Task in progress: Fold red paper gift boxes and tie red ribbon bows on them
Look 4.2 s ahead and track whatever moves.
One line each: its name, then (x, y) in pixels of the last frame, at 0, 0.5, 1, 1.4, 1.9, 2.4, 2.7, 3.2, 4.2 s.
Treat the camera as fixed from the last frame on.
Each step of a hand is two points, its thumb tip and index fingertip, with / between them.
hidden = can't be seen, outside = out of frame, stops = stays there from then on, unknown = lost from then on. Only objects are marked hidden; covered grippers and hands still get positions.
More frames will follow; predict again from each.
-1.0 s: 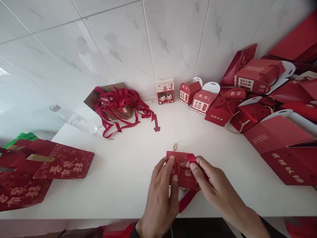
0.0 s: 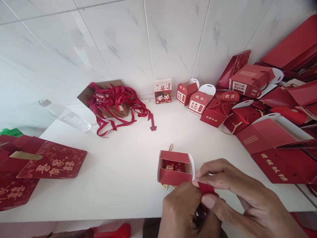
small red paper gift box with gold cord: (176, 168) (178, 168) (178, 167) (178, 168) (178, 168) (181, 169) (177, 170) (170, 171) (168, 171)
red satin ribbon: (205, 188) (198, 189) (198, 189) (198, 189) (198, 189) (198, 191) (190, 196) (183, 201) (181, 202)
right hand: (206, 197)/(199, 191) (199, 163)/(207, 181) (190, 161)/(194, 175) (188, 162)/(188, 173) (188, 162)/(191, 175) (190, 156)/(186, 155) (178, 161)/(174, 166) (167, 161)/(166, 170) (163, 162)/(165, 171)

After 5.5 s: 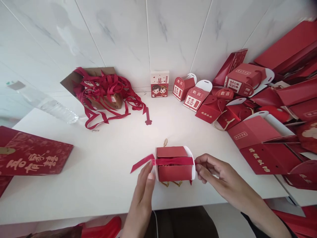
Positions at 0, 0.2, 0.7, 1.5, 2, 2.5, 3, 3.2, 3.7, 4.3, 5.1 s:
small red paper gift box with gold cord: (174, 164) (175, 163) (176, 163) (176, 166) (182, 168) (179, 166) (186, 177) (186, 178) (184, 173) (185, 173) (186, 179)
red satin ribbon: (174, 161) (177, 159) (179, 157) (177, 156) (190, 153) (181, 153) (173, 158) (173, 158) (178, 168) (177, 164) (185, 174)
left hand: (148, 173)/(150, 164) (161, 167)/(158, 146) (163, 164)/(165, 146) (173, 170)/(176, 157) (165, 155)/(171, 148) (184, 163)/(187, 165) (180, 157)/(182, 177) (181, 159)/(186, 178) (179, 165)/(184, 167) (172, 163)/(175, 160) (164, 177)/(168, 174)
right hand: (196, 163)/(194, 169) (200, 155)/(198, 161) (192, 158)/(191, 163) (185, 162)/(189, 166) (195, 152)/(202, 162) (189, 157)/(184, 155) (187, 159)/(175, 159) (186, 159)/(183, 163) (199, 154)/(186, 156) (184, 155)/(185, 161) (211, 156)/(227, 169)

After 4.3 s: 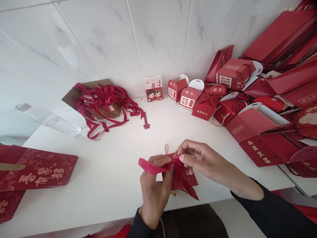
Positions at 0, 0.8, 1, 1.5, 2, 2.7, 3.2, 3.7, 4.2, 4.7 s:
red satin ribbon: (173, 164) (182, 173) (179, 169) (180, 172) (180, 171) (171, 160) (178, 160) (179, 169) (178, 171) (178, 166)
left hand: (169, 164)/(172, 161) (163, 178)/(167, 175) (155, 175)/(157, 174) (159, 174)/(160, 176) (163, 173)/(165, 167) (168, 162)/(167, 149) (176, 169)/(178, 167) (154, 173)/(162, 177) (154, 172)/(161, 174) (151, 165)/(155, 160)
right hand: (178, 155)/(180, 161) (203, 154)/(222, 165) (205, 158)/(225, 166) (202, 159)/(217, 166) (192, 154)/(193, 165) (178, 165)/(178, 163) (186, 159)/(182, 158) (189, 162)/(188, 170) (195, 156)/(194, 166) (192, 154)/(187, 152)

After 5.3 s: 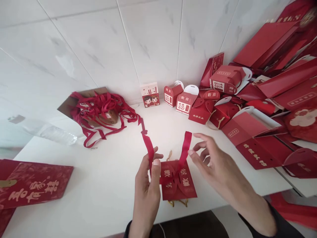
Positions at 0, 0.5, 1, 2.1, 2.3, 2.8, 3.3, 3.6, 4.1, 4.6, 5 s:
red satin ribbon: (178, 166) (177, 167) (175, 170) (176, 172) (176, 172) (178, 174) (179, 176) (180, 176) (173, 171) (181, 171) (178, 166)
left hand: (156, 159)/(158, 152) (174, 180)/(171, 170) (172, 182)/(171, 173) (173, 181)/(172, 180) (173, 181)/(173, 179) (172, 180)/(173, 179) (166, 180)/(166, 179) (162, 181)/(162, 184) (168, 167)/(167, 159) (178, 180)/(177, 165) (165, 167)/(169, 172)
right hand: (190, 152)/(191, 141) (181, 176)/(178, 180) (185, 175)/(186, 182) (186, 176)/(185, 183) (186, 177)/(185, 183) (189, 178)/(186, 181) (194, 170)/(192, 173) (198, 168)/(198, 171) (177, 175)/(169, 167) (183, 171)/(178, 168) (185, 170)/(181, 164)

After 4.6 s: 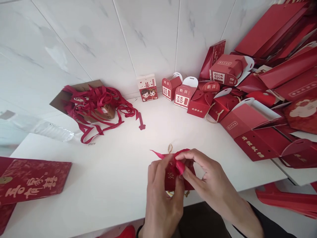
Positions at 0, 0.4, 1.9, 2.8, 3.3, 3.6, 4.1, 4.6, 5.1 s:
left hand: (176, 173)/(174, 158) (162, 160)/(167, 165) (169, 165)/(174, 157) (171, 170)/(174, 166) (173, 168)/(179, 161) (174, 165)/(179, 164) (169, 163)/(173, 164) (174, 159)/(177, 161) (178, 158)/(183, 160)
right hand: (180, 164)/(175, 161) (182, 162)/(178, 157) (178, 164)/(174, 168) (182, 162)/(178, 164) (180, 162)/(178, 165) (186, 160)/(181, 157) (192, 159)/(189, 160) (192, 165)/(187, 167) (184, 168)/(178, 169)

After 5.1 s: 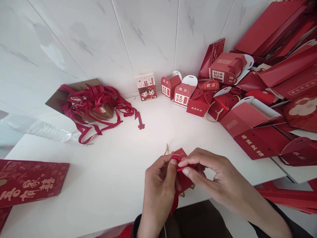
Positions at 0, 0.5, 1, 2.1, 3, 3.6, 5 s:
red satin ribbon: (178, 163) (177, 162) (178, 164) (179, 166) (182, 168) (182, 170) (178, 160)
left hand: (179, 158)/(183, 160) (178, 161)/(185, 158) (175, 158)/(188, 164) (176, 156)/(182, 155) (180, 157)/(183, 161) (181, 159)/(180, 158) (170, 169)/(175, 160)
right hand: (185, 168)/(179, 169) (182, 160)/(178, 159) (183, 163)/(179, 160) (184, 166)/(183, 169) (185, 157)/(184, 160) (188, 168)/(184, 172) (183, 155)/(182, 159)

